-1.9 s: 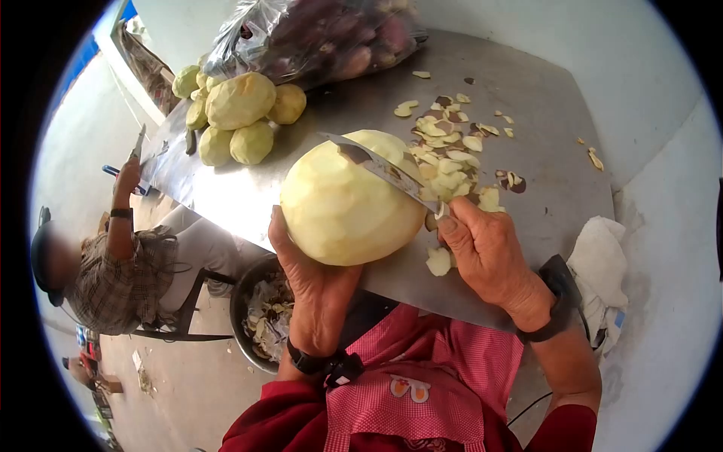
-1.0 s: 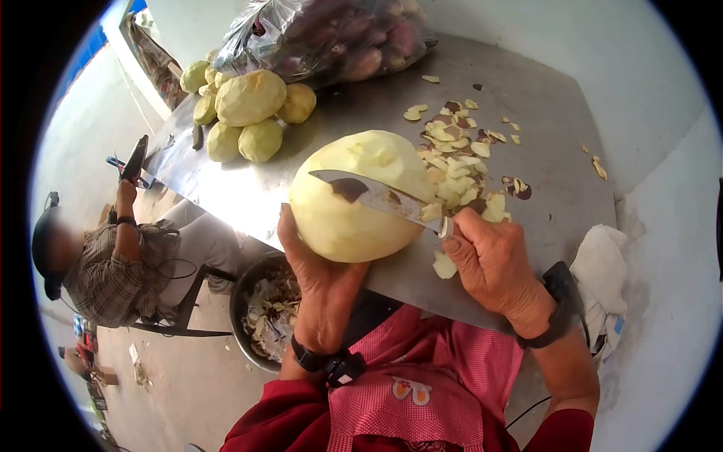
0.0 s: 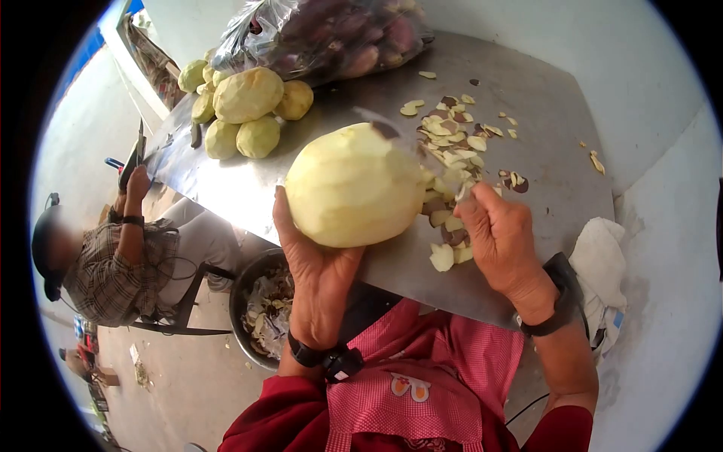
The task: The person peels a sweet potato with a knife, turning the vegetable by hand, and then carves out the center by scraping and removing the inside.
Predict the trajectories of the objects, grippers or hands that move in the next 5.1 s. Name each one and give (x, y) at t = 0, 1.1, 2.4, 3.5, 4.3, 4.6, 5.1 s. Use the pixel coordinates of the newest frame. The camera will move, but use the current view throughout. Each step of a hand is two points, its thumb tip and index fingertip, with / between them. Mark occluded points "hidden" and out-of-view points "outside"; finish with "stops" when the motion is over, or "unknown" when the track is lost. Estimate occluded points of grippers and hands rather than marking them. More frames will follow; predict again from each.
large peeled sweet potato: (355, 185) (361, 192) (371, 162) (370, 162) (375, 153) (377, 154) (385, 163)
knife with white handle: (429, 164) (427, 166) (455, 145) (432, 145) (416, 176) (407, 191) (417, 179)
left hand: (276, 184)/(322, 156) (279, 188)/(329, 160) (304, 162)/(343, 145) (311, 151)/(354, 143) (356, 169)/(367, 147) (344, 175)/(359, 152) (334, 172)/(357, 148)
right hand: (454, 200)/(472, 212) (448, 198)/(474, 207) (474, 180)/(472, 204) (466, 182)/(461, 201) (450, 207)/(459, 214) (439, 218)/(452, 219) (444, 213)/(459, 215)

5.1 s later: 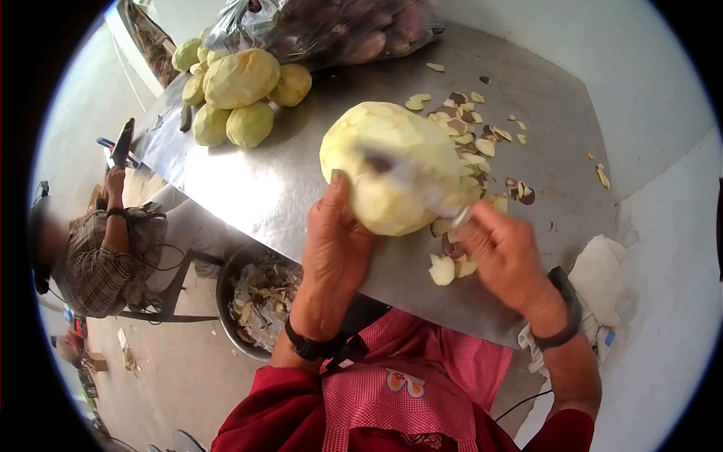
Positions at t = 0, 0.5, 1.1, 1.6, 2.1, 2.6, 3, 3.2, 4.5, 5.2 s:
knife with white handle: (423, 188) (402, 223) (405, 212) (398, 225) (403, 223) (465, 162) (401, 217) (401, 209) (473, 161) (422, 203)
left hand: (331, 177)/(358, 148) (318, 162)/(355, 146) (325, 162)/(359, 145) (333, 164)/(371, 152) (344, 172)/(372, 155) (338, 182)/(359, 156) (341, 193)/(351, 176) (339, 197)/(353, 168) (315, 169)/(360, 155) (325, 175)/(356, 155)
right hand: (450, 229)/(465, 229) (437, 247)/(451, 239) (439, 232)/(460, 226) (430, 247)/(449, 242) (437, 242)/(456, 239) (482, 201)/(486, 213) (436, 243)/(455, 243) (440, 236)/(456, 239) (482, 203)/(491, 206) (458, 228)/(471, 232)

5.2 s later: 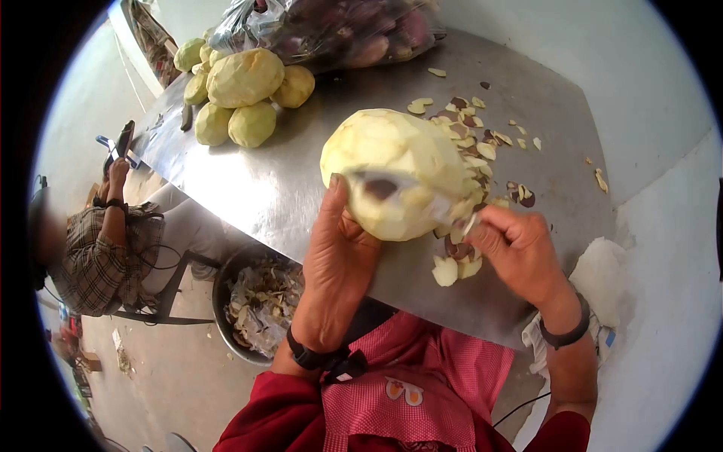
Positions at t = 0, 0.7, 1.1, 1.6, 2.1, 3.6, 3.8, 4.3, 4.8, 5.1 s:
large peeled sweet potato: (392, 172) (385, 176) (379, 174) (367, 174) (323, 161) (375, 168) (380, 173) (400, 184) (399, 189) (403, 182)
knife with white handle: (427, 203) (459, 167) (435, 199) (494, 146) (481, 177) (485, 159) (469, 170) (419, 198) (436, 180) (414, 215)
left hand: (331, 174)/(361, 155) (314, 169)/(355, 155) (306, 172)/(355, 159) (294, 171)/(337, 147) (253, 168)/(296, 138) (310, 184)/(339, 150) (328, 187)/(357, 154) (382, 229)/(369, 162) (407, 241)/(377, 158) (403, 238)/(377, 165)
right hand: (463, 228)/(474, 233) (470, 214)/(479, 221) (467, 224)/(468, 238) (503, 186)/(505, 194) (501, 200)/(507, 200) (504, 195)/(499, 204) (495, 202)/(494, 210) (458, 233)/(467, 230) (468, 218)/(467, 224) (453, 237)/(460, 233)

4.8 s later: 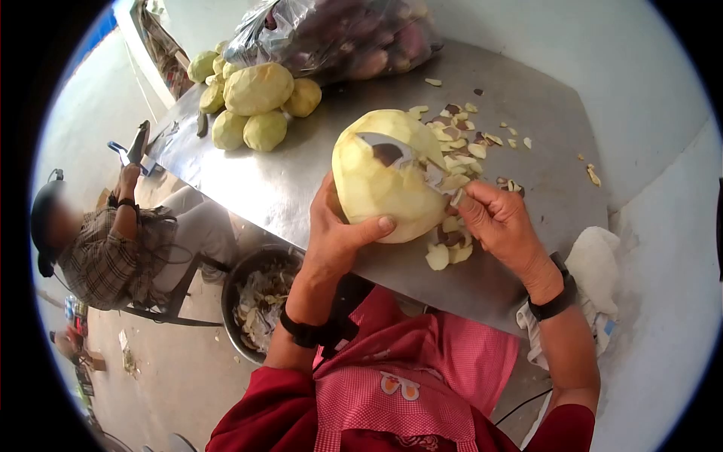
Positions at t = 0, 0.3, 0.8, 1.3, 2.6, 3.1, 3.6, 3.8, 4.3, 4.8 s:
large peeled sweet potato: (390, 177) (394, 172) (395, 189) (393, 188) (375, 182) (375, 183) (377, 182) (385, 178) (385, 171) (390, 184)
knife with white handle: (424, 171) (406, 203) (456, 149) (413, 193) (412, 196) (420, 189) (437, 169) (417, 189) (424, 183) (465, 152)
left hand: (396, 218)/(373, 154) (393, 217)/(373, 161) (383, 230)/(369, 165) (375, 223)/(365, 166) (330, 192)/(355, 168) (330, 190)/(356, 165) (345, 198)/(356, 161) (365, 201)/(365, 157) (373, 196)/(362, 156) (377, 215)/(366, 164)
right hand: (451, 201)/(454, 210) (440, 220)/(448, 220) (480, 178)/(474, 200) (451, 213)/(460, 222) (447, 214)/(462, 220) (447, 206)/(466, 213) (460, 193)/(470, 205) (446, 209)/(466, 214) (451, 194)/(472, 209) (473, 169)/(487, 187)

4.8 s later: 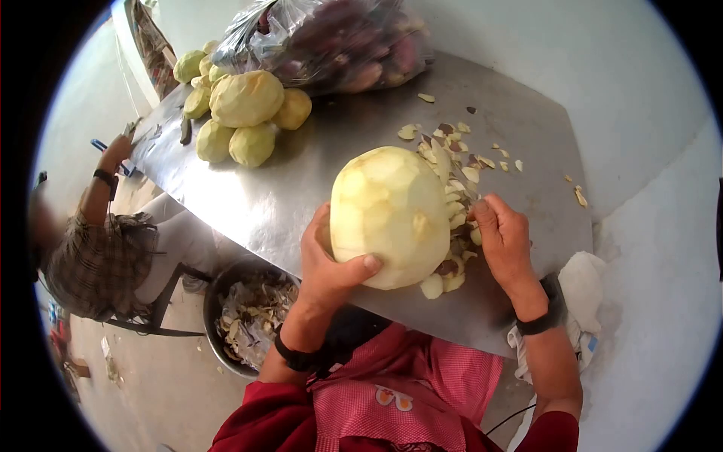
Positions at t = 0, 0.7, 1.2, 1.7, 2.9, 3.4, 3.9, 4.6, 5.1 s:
large peeled sweet potato: (390, 217) (385, 197) (389, 191) (386, 191) (392, 195) (397, 194) (401, 197) (401, 200) (422, 191)
knife with white handle: (462, 181) (454, 185) (408, 241) (405, 239) (408, 238) (416, 231) (424, 224) (468, 178) (414, 235)
left hand: (379, 253)/(362, 192) (390, 234)/(355, 178) (398, 249)/(361, 179) (392, 240)/(358, 179) (405, 251)/(364, 187) (409, 246)/(375, 193) (414, 252)/(378, 197) (410, 247)/(372, 186) (436, 248)/(392, 185)
right hand: (470, 200)/(482, 216) (469, 215)/(482, 225) (431, 261)/(457, 254) stops

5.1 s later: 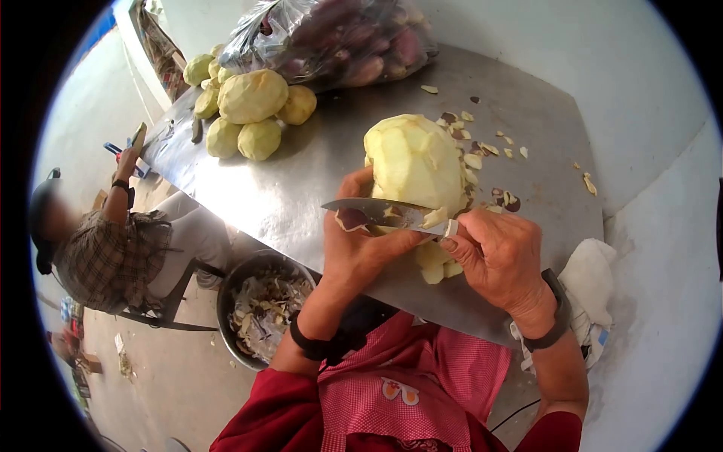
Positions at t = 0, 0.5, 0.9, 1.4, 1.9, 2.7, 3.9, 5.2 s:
large peeled sweet potato: (415, 172) (416, 172) (414, 171) (415, 180) (415, 176) (401, 182) (394, 176) (404, 175)
knife with white handle: (408, 216) (407, 223) (414, 207) (493, 144) (434, 186) (474, 162) (449, 177) (430, 187)
left hand: (430, 228)/(386, 168) (433, 230)/(386, 169) (435, 223)/(390, 166) (431, 232)/(387, 173) (429, 211)/(392, 171) (392, 213)/(377, 169) (363, 183)/(369, 160) (430, 211)/(386, 163)
right hand: (439, 234)/(466, 234) (439, 238)/(467, 237) (446, 226)/(475, 226) (512, 172)/(522, 195) (460, 210)/(482, 218) (500, 172)/(482, 206) (486, 185)/(469, 228) (460, 216)/(472, 218)

